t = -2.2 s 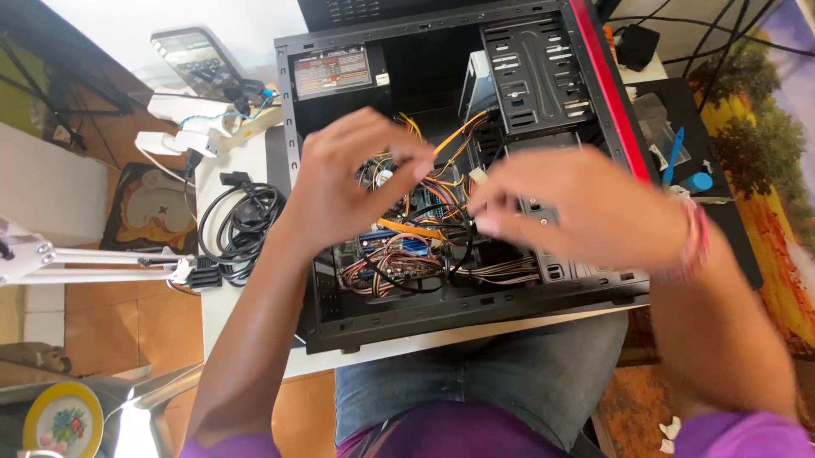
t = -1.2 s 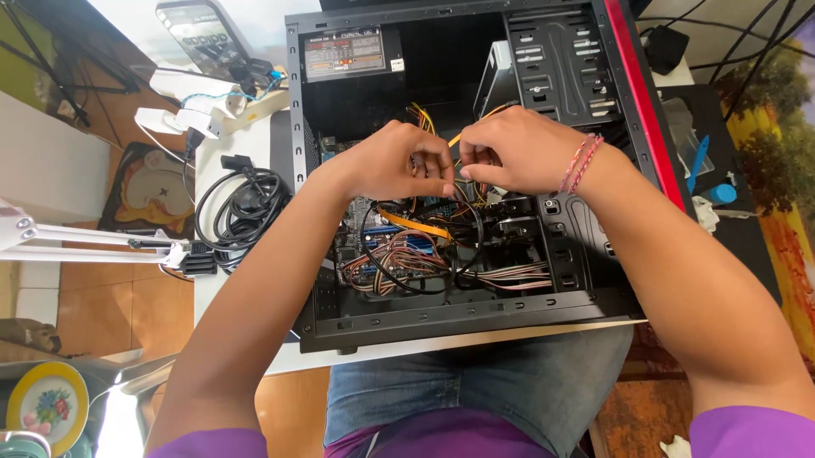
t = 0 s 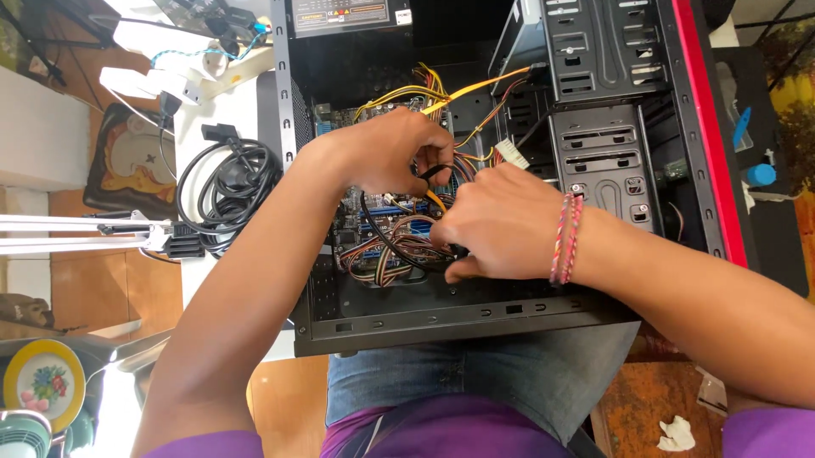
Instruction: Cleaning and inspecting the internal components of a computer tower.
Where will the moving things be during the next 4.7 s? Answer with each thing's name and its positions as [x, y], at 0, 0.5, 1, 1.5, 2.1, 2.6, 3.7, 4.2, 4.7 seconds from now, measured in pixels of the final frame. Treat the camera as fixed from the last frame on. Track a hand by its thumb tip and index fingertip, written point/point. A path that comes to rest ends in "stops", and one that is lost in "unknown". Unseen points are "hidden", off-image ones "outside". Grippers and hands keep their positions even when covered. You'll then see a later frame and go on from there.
orange SATA cable: [430, 109] [380, 191] [437, 124] [435, 131] [428, 137] [366, 167] stops
black SATA cable: [436, 170] [407, 187] hidden hidden [452, 219] [445, 164] stops
left hand: [421, 193]/[434, 177] [442, 146]/[445, 136] [456, 205]/[429, 192] [430, 223]/[431, 215] [421, 205]/[419, 204] [398, 257]/[400, 255] [404, 297]/[389, 273] [399, 286]/[385, 269] [412, 264]/[423, 232]
right hand: [457, 281]/[465, 247] [462, 211]/[477, 197] [465, 209]/[482, 182] [496, 250]/[501, 230] [464, 265]/[475, 266] [461, 263]/[471, 264] [443, 263]/[460, 269] [453, 267]/[464, 269] [447, 215]/[458, 197]

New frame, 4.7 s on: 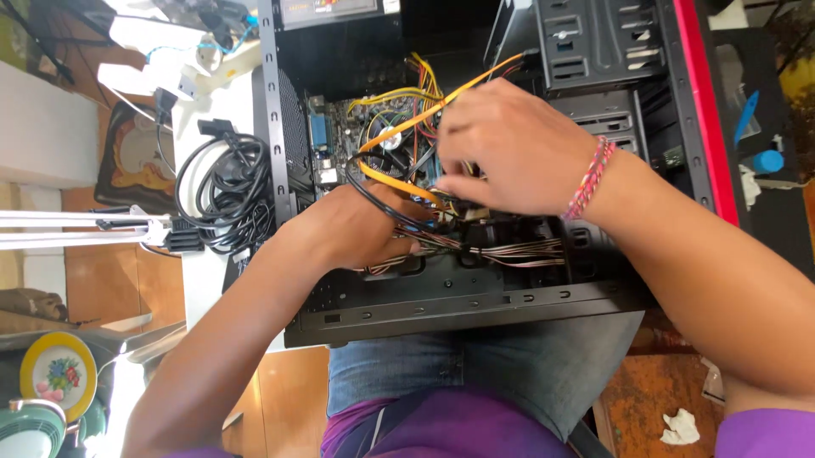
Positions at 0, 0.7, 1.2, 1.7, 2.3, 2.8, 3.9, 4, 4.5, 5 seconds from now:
orange SATA cable: [363, 150] [363, 150] [363, 150] [403, 189] [400, 195] [398, 197] [401, 198] [401, 197] [396, 195] [410, 135]
left hand: [415, 250]/[427, 218] [391, 186]/[367, 177] [455, 79]/[451, 68] [527, 84]/[531, 48] [543, 65]/[533, 47] [538, 68]/[537, 48] [536, 63]/[528, 48] [535, 63]/[528, 48] [531, 65]/[532, 49] [509, 84]/[516, 46]
right hand: [449, 199]/[460, 180] [486, 124]/[447, 120] [547, 29]/[529, 39] [554, 31]/[553, 16] [610, 20]/[593, 24] [602, 37]/[588, 38] [554, 83]/[587, 45] [556, 80]/[587, 47] [558, 76]/[587, 48] [543, 69]/[579, 33]

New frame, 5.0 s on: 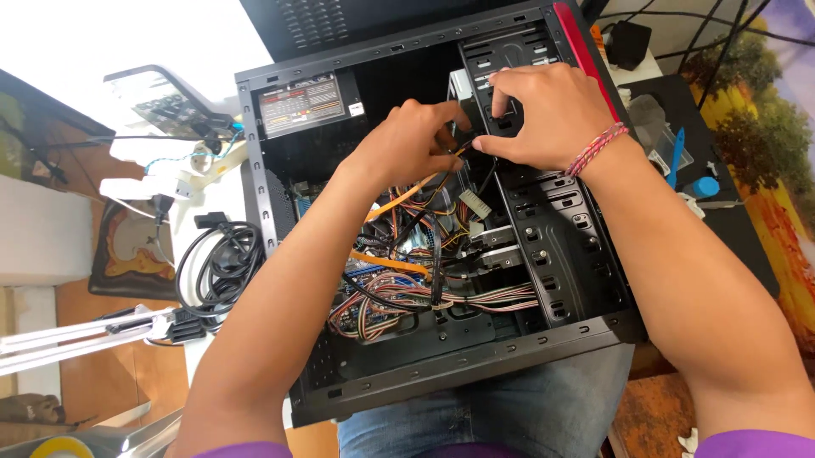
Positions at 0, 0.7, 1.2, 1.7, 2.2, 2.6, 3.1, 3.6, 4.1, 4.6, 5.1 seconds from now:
orange SATA cable: [376, 214] [355, 231] [358, 272] [359, 233] [363, 262] [368, 277] [390, 221] [394, 191] [379, 215] [433, 164] [435, 195]
left hand: [455, 161]/[455, 130] [343, 252]/[344, 242] [338, 263]/[350, 253] [356, 256]/[352, 240] [357, 276]/[365, 256] [361, 293]/[365, 275] [368, 266]/[371, 229] [382, 203]/[388, 181] [348, 274]/[355, 240] [360, 236]/[361, 227] [412, 290]/[407, 278]
right hand: [481, 146]/[505, 115] [364, 269]/[364, 242] [407, 281]/[398, 274] [393, 241]/[369, 230] [386, 222]/[378, 202] [393, 215]/[395, 201] [394, 183]/[392, 180] [404, 208]/[418, 205] [421, 202]/[383, 207] [447, 158]/[433, 159] [439, 185]/[430, 187]

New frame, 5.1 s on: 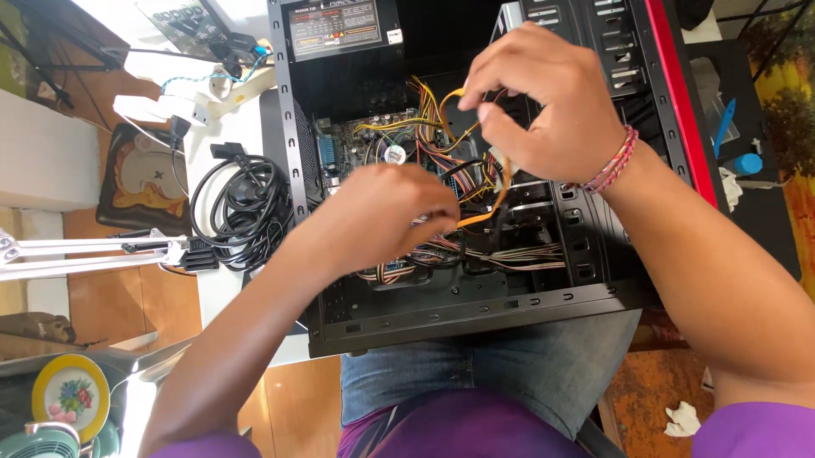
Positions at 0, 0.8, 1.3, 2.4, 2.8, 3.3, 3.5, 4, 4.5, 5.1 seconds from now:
orange SATA cable: [490, 108] [423, 127] [416, 128] [421, 132] [416, 126] [409, 118] [413, 107] [446, 73] [449, 55] outside
black SATA cable: [456, 168] [456, 168] [456, 168] [456, 168] [456, 168] [478, 171] [481, 170] [491, 190] [473, 173] [473, 173]
left hand: [447, 215]/[443, 204] [439, 229]/[433, 229] [440, 236]/[429, 232] [442, 249]/[427, 239] [442, 246]/[425, 237] [438, 249]/[424, 236] [442, 249]/[429, 234] [433, 236]/[420, 218] [439, 200]/[443, 177] [462, 146]/[470, 100]
right hand: [495, 99]/[485, 100] [447, 121]/[453, 122] [445, 138]/[458, 141] [447, 145]/[459, 147] [451, 157]/[464, 156] [475, 181]/[460, 167] [481, 178]/[463, 167] [477, 167]/[471, 153] [458, 110]/[446, 48] [518, 13]/outside

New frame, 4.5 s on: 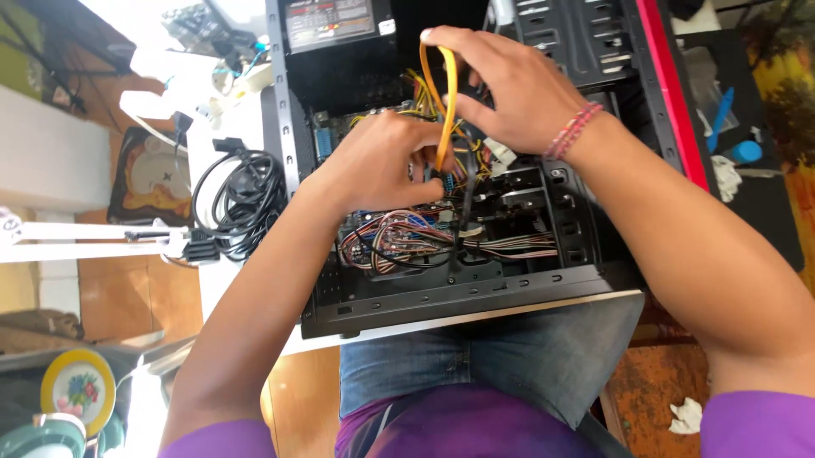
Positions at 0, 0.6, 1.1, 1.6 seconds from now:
orange SATA cable: [439, 46] outside outside outside
left hand: [433, 188]/[437, 166] [452, 133]/[457, 87] outside outside
right hand: [450, 100]/[436, 39] [503, 2]/outside outside [437, 95]/[463, 99]

